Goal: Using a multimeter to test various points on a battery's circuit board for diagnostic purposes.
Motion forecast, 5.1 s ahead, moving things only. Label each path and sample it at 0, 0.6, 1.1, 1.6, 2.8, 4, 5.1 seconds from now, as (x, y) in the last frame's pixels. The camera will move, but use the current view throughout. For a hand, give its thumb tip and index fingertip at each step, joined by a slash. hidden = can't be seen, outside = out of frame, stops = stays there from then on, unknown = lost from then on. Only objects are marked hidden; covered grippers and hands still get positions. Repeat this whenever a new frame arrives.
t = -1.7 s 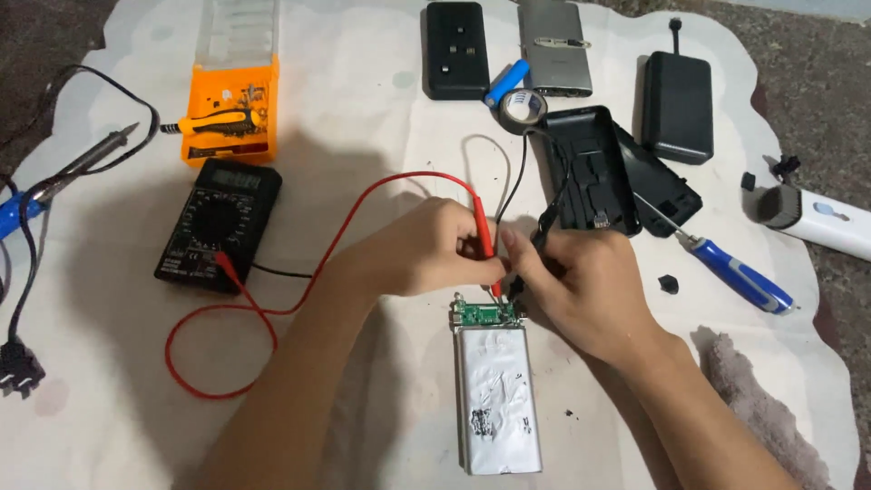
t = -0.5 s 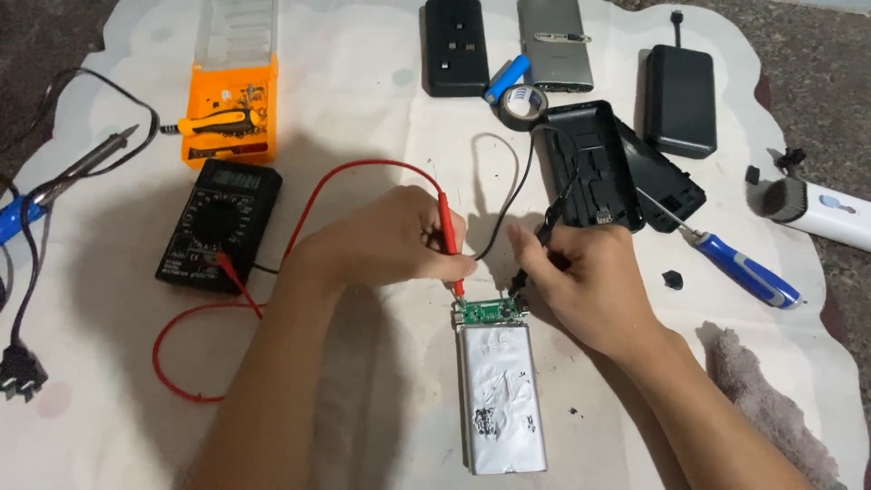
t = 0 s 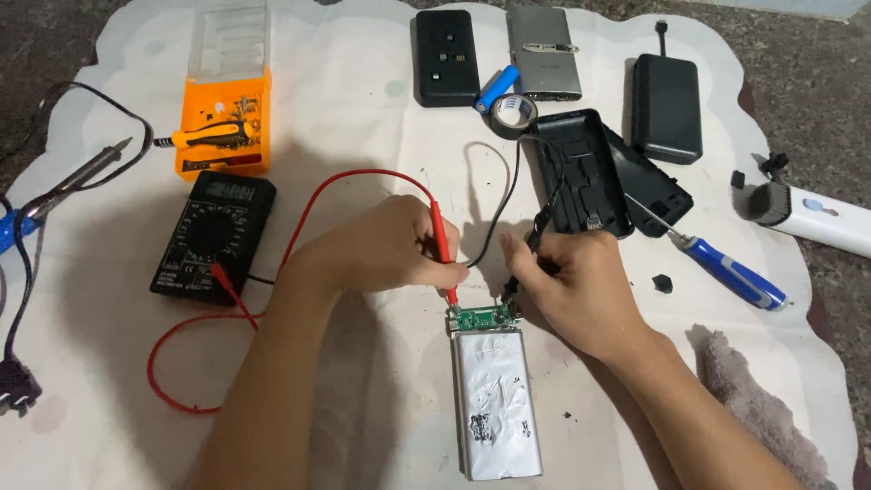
red multimeter probe: (442, 246) (448, 245) (453, 246) (470, 250) (469, 256) (468, 258) (473, 251)
black multimeter probe: (531, 245) (532, 249) (538, 248) (534, 247) (513, 258) (530, 254) (529, 247)
left hand: (460, 277)/(429, 288) (469, 280)/(443, 290) (471, 281)/(445, 291) (486, 282)/(458, 292) (488, 288)/(433, 291) (485, 288)/(442, 294) (487, 279)/(467, 291)
right hand: (513, 240)/(541, 295) (515, 243)/(546, 296) (519, 241)/(546, 295) (514, 239)/(541, 294) (487, 257)/(521, 314) (506, 243)/(527, 304) (511, 240)/(532, 296)

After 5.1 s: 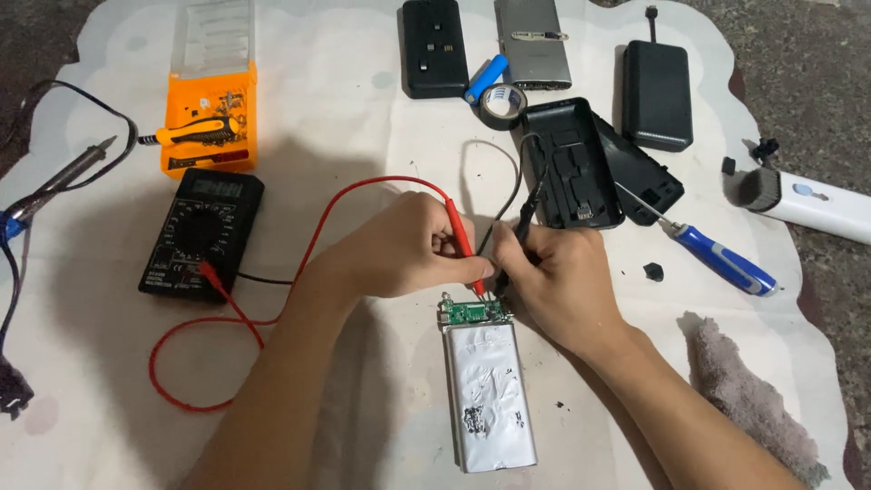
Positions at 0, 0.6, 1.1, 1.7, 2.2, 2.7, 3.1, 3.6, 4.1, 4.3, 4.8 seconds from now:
black multimeter probe: (520, 237) (522, 235) (522, 235) (541, 235) (534, 234) (539, 239) (536, 238) (534, 252) (542, 259) (548, 256) (549, 253)
right hand: (502, 231)/(524, 286) (503, 231)/(525, 283) (507, 228)/(529, 284) (525, 219)/(549, 277) (521, 218)/(542, 275) (533, 227)/(556, 283) (525, 225)/(548, 282) (499, 250)/(544, 301) (502, 262)/(576, 306) (506, 259)/(589, 298) (509, 254)/(584, 301)

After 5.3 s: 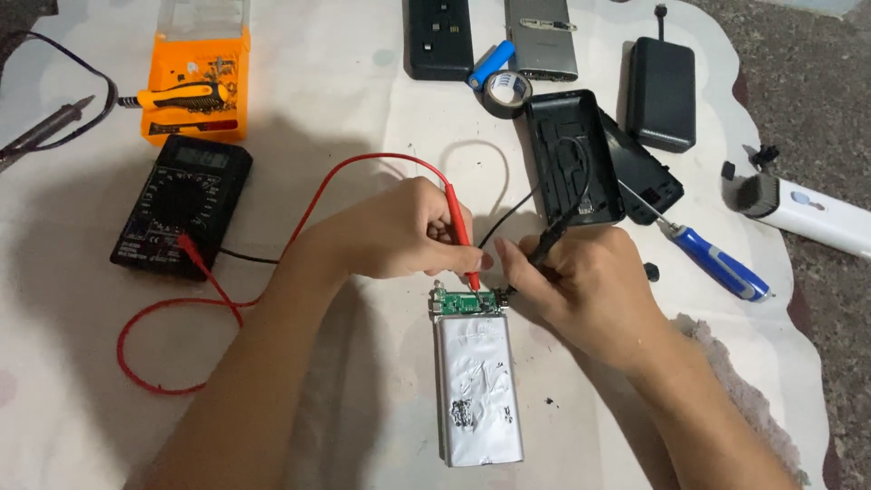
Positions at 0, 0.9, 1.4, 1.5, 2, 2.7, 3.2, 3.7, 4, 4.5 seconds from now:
black multimeter probe: (540, 250) (536, 256) (528, 263) (527, 258) (538, 259) (571, 239) (555, 244) (551, 247) (561, 238) (571, 248)
left hand: (479, 266)/(430, 273) (481, 267)/(440, 279) (469, 266)/(430, 267) (476, 269)/(459, 279) (472, 270)/(454, 278) (474, 274)/(457, 282) (475, 274)/(457, 282) (481, 276)/(459, 285) (475, 271)/(456, 281) (485, 271)/(426, 261)
right hand: (503, 251)/(575, 300) (503, 252)/(570, 300) (493, 257)/(557, 308) (492, 258)/(543, 308) (500, 251)/(543, 301) (547, 217)/(575, 294) (528, 225)/(569, 293) (520, 234)/(568, 299) (533, 225)/(571, 289) (529, 243)/(537, 301)

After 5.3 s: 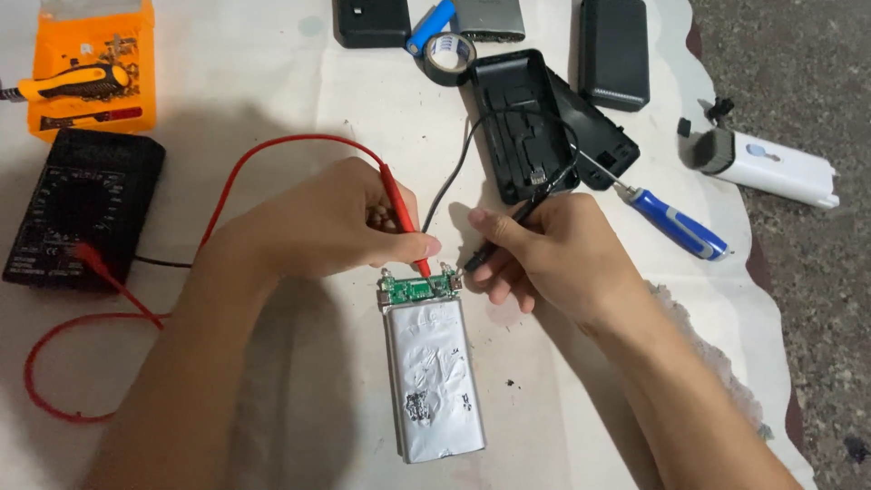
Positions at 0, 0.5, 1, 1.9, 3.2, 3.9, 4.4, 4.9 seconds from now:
left hand: (431, 249)/(351, 233) (439, 255)/(359, 241) (437, 257)/(354, 244) (448, 242)/(387, 261) (447, 242)/(387, 277) (442, 242)/(393, 269) (442, 245)/(386, 272) (446, 243)/(385, 273)

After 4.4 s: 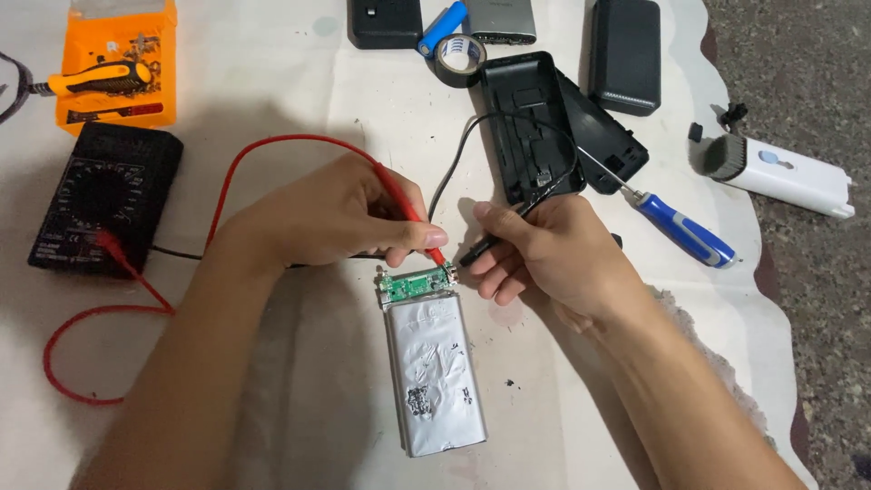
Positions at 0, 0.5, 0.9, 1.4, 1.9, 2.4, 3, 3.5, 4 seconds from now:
red multimeter probe: (410, 211) (409, 209) (403, 206) (390, 201) stops
black multimeter probe: (508, 223) (506, 223) (509, 219) (490, 219) (484, 222) (484, 222) (480, 220) (487, 216) (478, 220)
left hand: (446, 241)/(390, 265) (450, 238)/(389, 266) (444, 234)/(386, 262) (423, 226)/(393, 255) (430, 231)/(381, 252) (429, 232)/(385, 258) (427, 235)/(405, 265) (422, 235)/(393, 252) (420, 236)/(397, 250)
right hand: (469, 203)/(473, 263) (472, 206)/(473, 258) (477, 198)/(479, 270) (452, 205)/(466, 274) (446, 207)/(465, 274) (450, 209)/(459, 267) (447, 208)/(463, 270) (455, 202)/(461, 254) (446, 203)/(474, 278)

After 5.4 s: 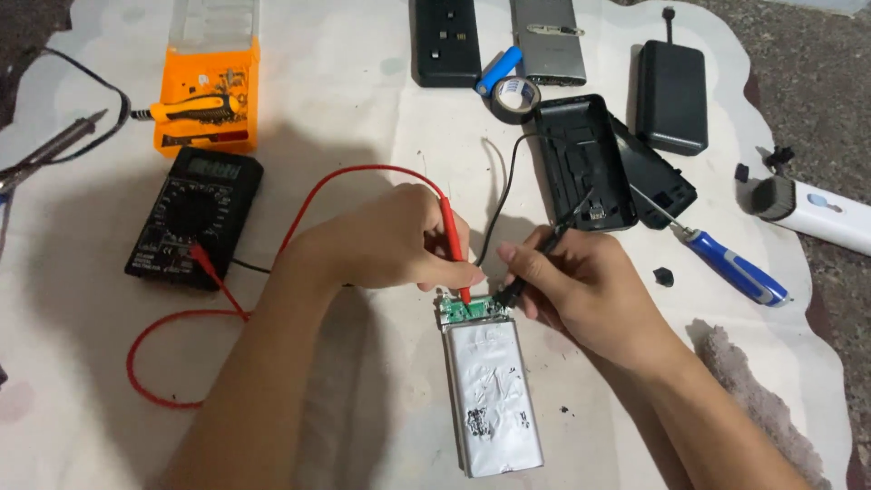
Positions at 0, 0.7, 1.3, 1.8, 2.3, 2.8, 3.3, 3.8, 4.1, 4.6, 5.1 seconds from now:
red multimeter probe: (455, 245) (454, 244) (458, 246) (455, 245) (403, 297) (388, 305) (394, 309) (389, 312) (384, 330) (384, 329) (378, 324)
black multimeter probe: (539, 253) (528, 259) (530, 258) (525, 262) (511, 269) (526, 269) (560, 285) (580, 276) (579, 283) (576, 276) (582, 276)
left hand: (477, 283)/(447, 294) (480, 282)/(450, 296) (482, 283)/(453, 295) (478, 282)/(451, 293) (440, 306)/(430, 328) (425, 311)/(410, 336) (432, 322)/(423, 328) (427, 322)/(417, 340) (418, 336)/(410, 352) (421, 340)/(413, 352) (412, 326)/(408, 348)
right hand: (503, 248)/(511, 297) (490, 255)/(504, 321) (491, 256)/(511, 323) (488, 256)/(510, 320) (481, 255)/(520, 329) (489, 248)/(523, 312) (560, 269)/(539, 287) (567, 267)/(534, 282) (564, 276)/(531, 293) (565, 268)/(535, 280) (571, 267)/(542, 282)

